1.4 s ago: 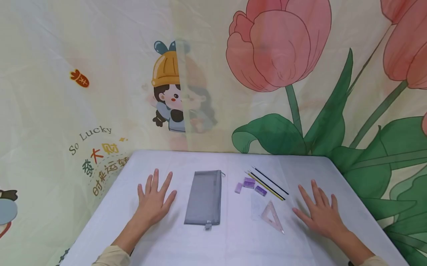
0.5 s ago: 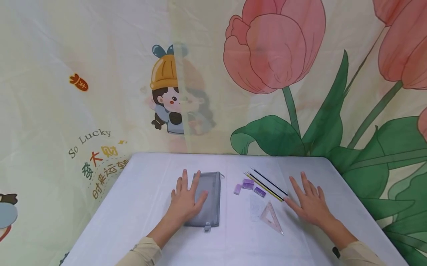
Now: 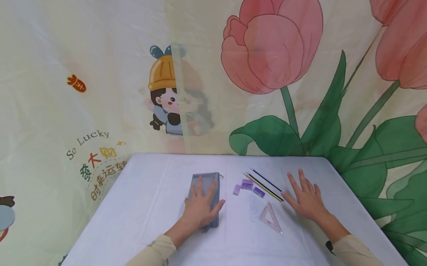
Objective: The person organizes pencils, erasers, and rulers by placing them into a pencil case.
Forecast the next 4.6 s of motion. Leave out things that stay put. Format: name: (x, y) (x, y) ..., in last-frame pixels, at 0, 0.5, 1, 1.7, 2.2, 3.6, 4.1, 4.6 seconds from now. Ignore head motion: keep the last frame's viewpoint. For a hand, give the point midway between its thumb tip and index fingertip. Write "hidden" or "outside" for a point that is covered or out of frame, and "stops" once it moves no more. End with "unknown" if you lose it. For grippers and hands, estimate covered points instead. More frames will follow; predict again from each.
left hand: (218, 191) (218, 196) (217, 198) (211, 201) (211, 202) (207, 193) stops
right hand: (285, 185) (284, 185) (282, 185) (280, 183) (281, 193) (282, 195) stops

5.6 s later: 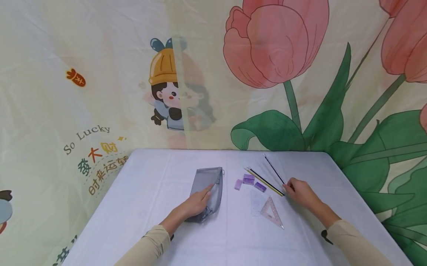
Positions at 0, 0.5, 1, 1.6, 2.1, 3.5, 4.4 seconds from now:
dark blue pencil: (276, 171) (269, 171) (259, 173) (247, 181) (237, 188) (217, 188) (208, 188)
right hand: (286, 189) (279, 190) (269, 193) (256, 201) (248, 207) (224, 204) (210, 204)

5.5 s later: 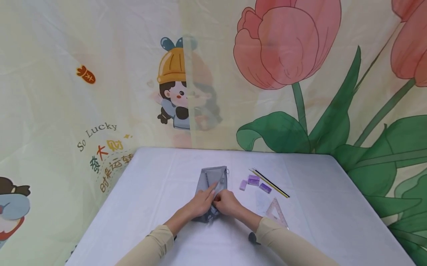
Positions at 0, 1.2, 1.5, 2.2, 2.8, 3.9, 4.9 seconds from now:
right hand: (211, 206) (220, 202) (232, 199) (259, 195) (268, 195) (278, 186) (283, 182)

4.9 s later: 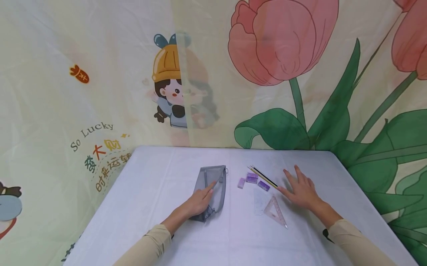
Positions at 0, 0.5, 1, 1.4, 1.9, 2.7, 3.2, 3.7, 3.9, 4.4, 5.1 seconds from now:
dark green pencil: (269, 180) (269, 180) (269, 180) (269, 180) (268, 179) (268, 177) (269, 176) (271, 171) (271, 171) (269, 169) (253, 171)
right hand: (281, 181) (283, 184) (282, 185) (283, 188) (282, 190) (281, 190) (282, 190) (283, 186) (282, 185) (280, 185) (266, 187)

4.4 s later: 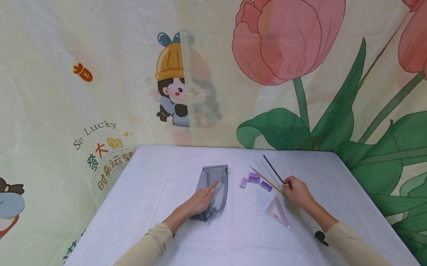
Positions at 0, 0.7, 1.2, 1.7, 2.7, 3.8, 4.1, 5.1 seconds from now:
dark green pencil: (274, 169) (258, 171) (254, 170) (248, 176) (237, 188) (219, 187) (216, 187) (209, 183)
right hand: (283, 185) (269, 187) (264, 188) (258, 194) (246, 204) (224, 199) (220, 200) (217, 202)

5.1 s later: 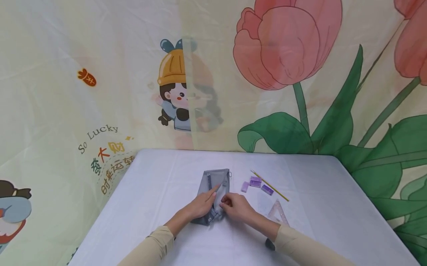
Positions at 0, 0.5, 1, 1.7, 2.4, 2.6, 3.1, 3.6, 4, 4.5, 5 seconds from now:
right hand: (219, 206) (223, 203) (234, 201) (253, 193) (266, 188) unknown

